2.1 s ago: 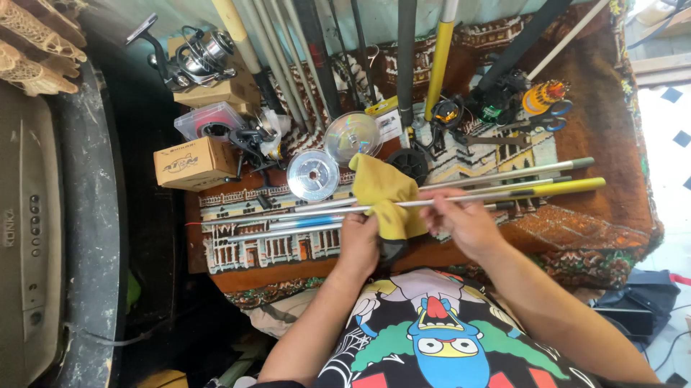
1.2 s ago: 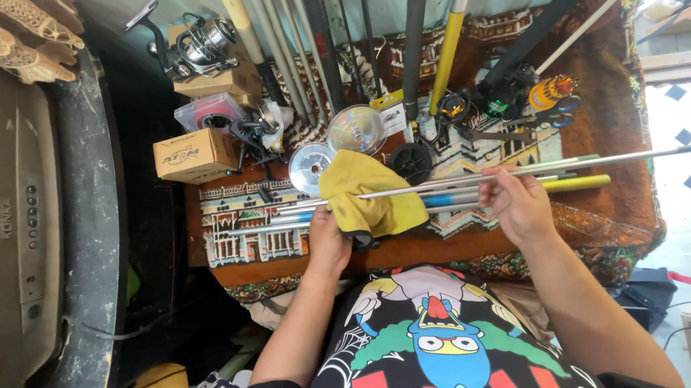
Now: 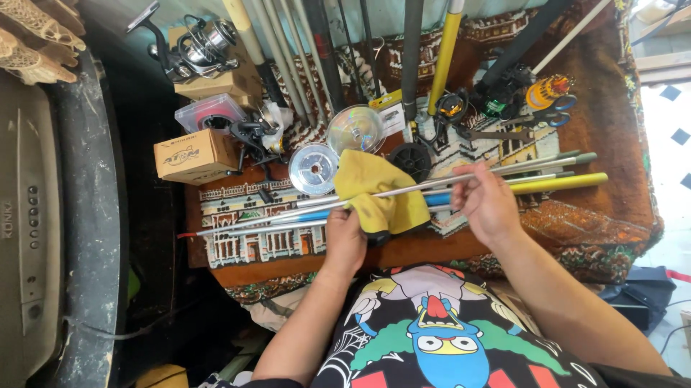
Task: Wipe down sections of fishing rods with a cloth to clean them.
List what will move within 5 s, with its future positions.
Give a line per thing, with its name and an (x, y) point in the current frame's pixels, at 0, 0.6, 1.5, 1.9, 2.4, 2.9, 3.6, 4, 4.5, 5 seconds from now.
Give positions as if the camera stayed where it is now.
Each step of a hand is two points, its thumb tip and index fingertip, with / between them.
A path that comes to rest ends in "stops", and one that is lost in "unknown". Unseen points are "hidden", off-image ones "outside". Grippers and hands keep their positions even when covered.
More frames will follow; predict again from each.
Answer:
yellow cleaning cloth: (379, 194) (386, 194) (389, 194) (392, 194) (382, 195) (378, 194) (392, 190) (382, 193) (387, 193) (393, 193)
silver telescopic rod section with red tip: (389, 194) (350, 207) (344, 203) (369, 209) (403, 194) (476, 175) (466, 188) (406, 188) (353, 205) (337, 207)
left hand: (366, 200)/(364, 192) (379, 205)/(376, 193) (379, 202)/(372, 188) (397, 210)/(392, 198) (368, 198)/(367, 189) (360, 203)/(356, 192) (397, 205)/(395, 192) (368, 203)/(365, 192) (374, 205)/(368, 191) (387, 208)/(383, 191)
right hand: (480, 163)/(456, 165) (505, 164)/(495, 168) (479, 172)/(470, 189) (440, 194)/(432, 185) (459, 179)/(446, 175) (498, 165)/(491, 159) (423, 197)/(418, 190) (488, 160)/(460, 162) (529, 154)/(511, 156) (509, 161)/(475, 174)

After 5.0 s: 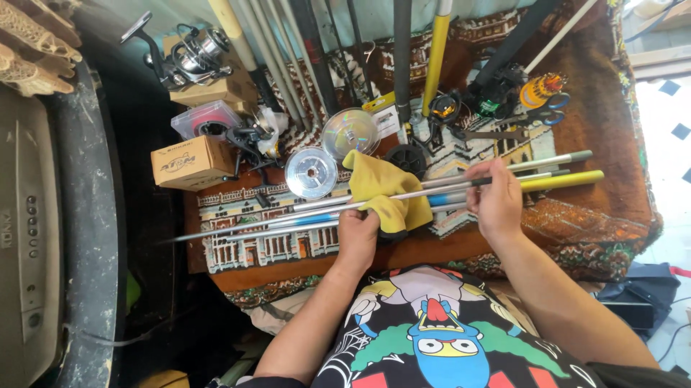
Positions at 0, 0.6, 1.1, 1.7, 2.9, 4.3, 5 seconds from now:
silver telescopic rod section with red tip: (333, 210) (324, 223) (346, 200) (370, 199) (441, 178) (461, 172) (497, 171)
left hand: (382, 209)/(378, 193) (413, 224)/(408, 200) (374, 196)/(374, 196) (387, 204)/(388, 198) (372, 200)/(371, 193) (339, 193)/(345, 195) (379, 195)/(376, 191)
right hand: (502, 158)/(468, 172) (421, 198)/(425, 221) (499, 159)/(485, 169) (473, 168)/(457, 176) (475, 163)/(468, 159) (456, 167)/(446, 164) (443, 176)/(434, 173)

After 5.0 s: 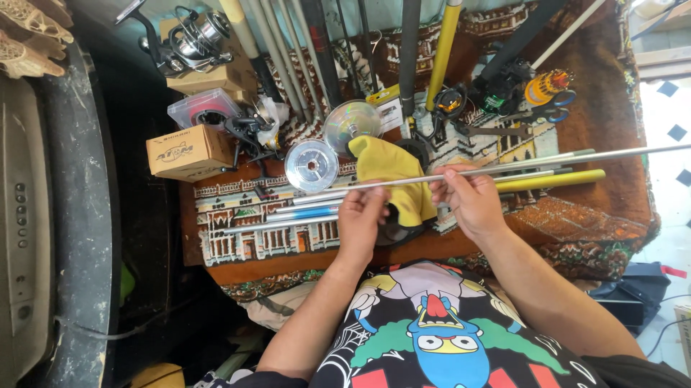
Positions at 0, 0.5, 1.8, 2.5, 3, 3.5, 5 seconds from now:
yellow cleaning cloth: (393, 181) (393, 181) (393, 181) (389, 187) (387, 181) (356, 197) (371, 192)
silver telescopic rod section with red tip: (502, 168) (518, 165) (531, 180) (532, 191) (520, 199) (471, 193) (435, 202)
left hand: (381, 189)/(378, 186) (379, 191)/(375, 191) (386, 198)/(385, 199) (384, 209)/(381, 208) (377, 206)/(380, 198) (308, 199)/(313, 195) (366, 211)/(366, 204)
right hand: (446, 172)/(438, 168) (443, 174)/(435, 171) (392, 205)/(382, 188) (410, 195)/(402, 189) (401, 201)/(394, 195) (415, 195)/(411, 186) (397, 209)/(393, 199)

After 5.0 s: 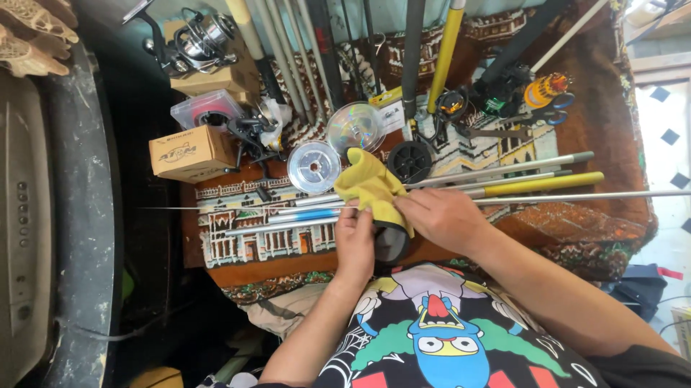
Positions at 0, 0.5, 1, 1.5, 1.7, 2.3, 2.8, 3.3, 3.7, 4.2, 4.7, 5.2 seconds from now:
yellow cleaning cloth: (374, 192) (373, 191) (374, 190) (373, 189) (367, 200) (372, 190) (373, 192) (371, 192) (355, 197) (364, 193) (369, 188) (369, 189)
left hand: (368, 212)/(368, 204) (369, 210)/(370, 202) (372, 211)/(371, 204) (374, 210)/(373, 203) (338, 196)/(339, 195) (371, 204)/(370, 204) (356, 203)/(356, 200) (357, 195)/(354, 196) (312, 193)/(313, 192) (340, 195)/(336, 201) (369, 197)/(367, 199) (361, 202)/(357, 203)
right hand: (400, 210)/(396, 199) (401, 209)/(392, 202) (403, 211)/(392, 205) (399, 210)/(393, 205) (413, 204)/(405, 196) (399, 209)/(391, 206) (408, 204)/(400, 198) (404, 205)/(394, 198) (415, 198)/(405, 191) (399, 200)/(391, 197) (389, 206)/(383, 203) (399, 206)/(390, 203)

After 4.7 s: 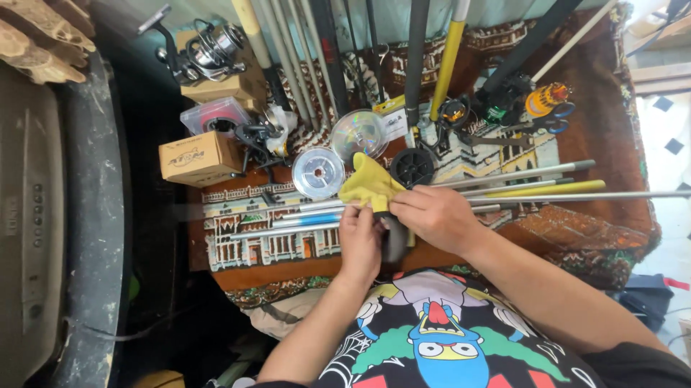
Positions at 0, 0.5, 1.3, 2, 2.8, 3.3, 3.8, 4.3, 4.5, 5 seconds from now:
yellow cleaning cloth: (374, 192) (373, 193) (373, 190) (372, 189) (373, 191) (373, 198) (371, 204) (372, 195) (367, 208) (367, 205)
left hand: (373, 201)/(371, 204) (365, 206)/(361, 206) (373, 202)/(370, 201) (374, 203)/(371, 205) (375, 205)/(374, 203) (356, 209)/(355, 206) (338, 203)/(336, 203) (367, 210)/(366, 212) (329, 208)/(328, 215) (340, 207)/(339, 207)
right hand: (392, 209)/(386, 207) (403, 210)/(394, 207) (403, 207)/(397, 205) (398, 212)/(395, 207) (395, 214)/(389, 210) (407, 212)/(396, 209) (415, 208)/(406, 203) (397, 215)/(391, 212) (415, 208)/(403, 207) (408, 213)/(400, 210)

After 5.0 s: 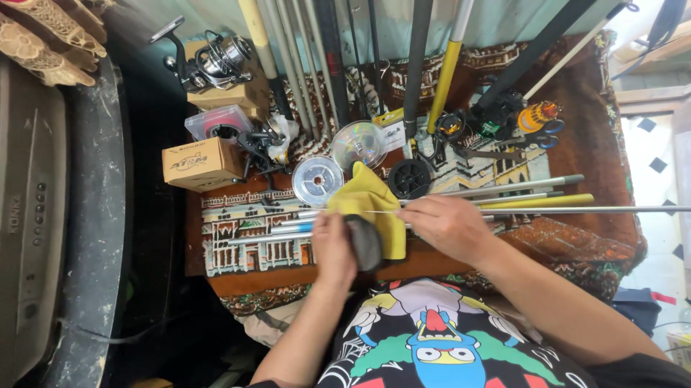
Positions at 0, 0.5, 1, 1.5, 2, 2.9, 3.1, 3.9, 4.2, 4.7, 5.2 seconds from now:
yellow cleaning cloth: (366, 210) (372, 199) (374, 201) (374, 200) (381, 203) (379, 198) (380, 198) (369, 206) (364, 210) (363, 207) (375, 198)
silver telescopic rod section with red tip: (437, 212) (434, 214) (440, 214) (445, 213) (505, 204) (515, 206) (515, 210) (452, 207) (449, 201) (436, 202) (429, 207)
left hand: (340, 212)/(339, 212) (376, 213)/(375, 215) (368, 216)/(365, 218) (381, 220)/(381, 220) (372, 220)/(367, 218) (389, 224)/(387, 223) (387, 225)/(384, 216) (351, 205)/(353, 209) (318, 208)/(320, 214) (334, 203)/(335, 208) (370, 209)/(370, 209)
right hand: (407, 218)/(400, 215) (395, 220)/(388, 216) (405, 220)/(399, 215) (407, 219)/(400, 217) (426, 205)/(415, 200) (401, 216)/(392, 214) (402, 218)/(395, 215) (399, 212)/(388, 208) (418, 209)/(408, 202) (405, 206)/(391, 203) (394, 212)/(389, 208)

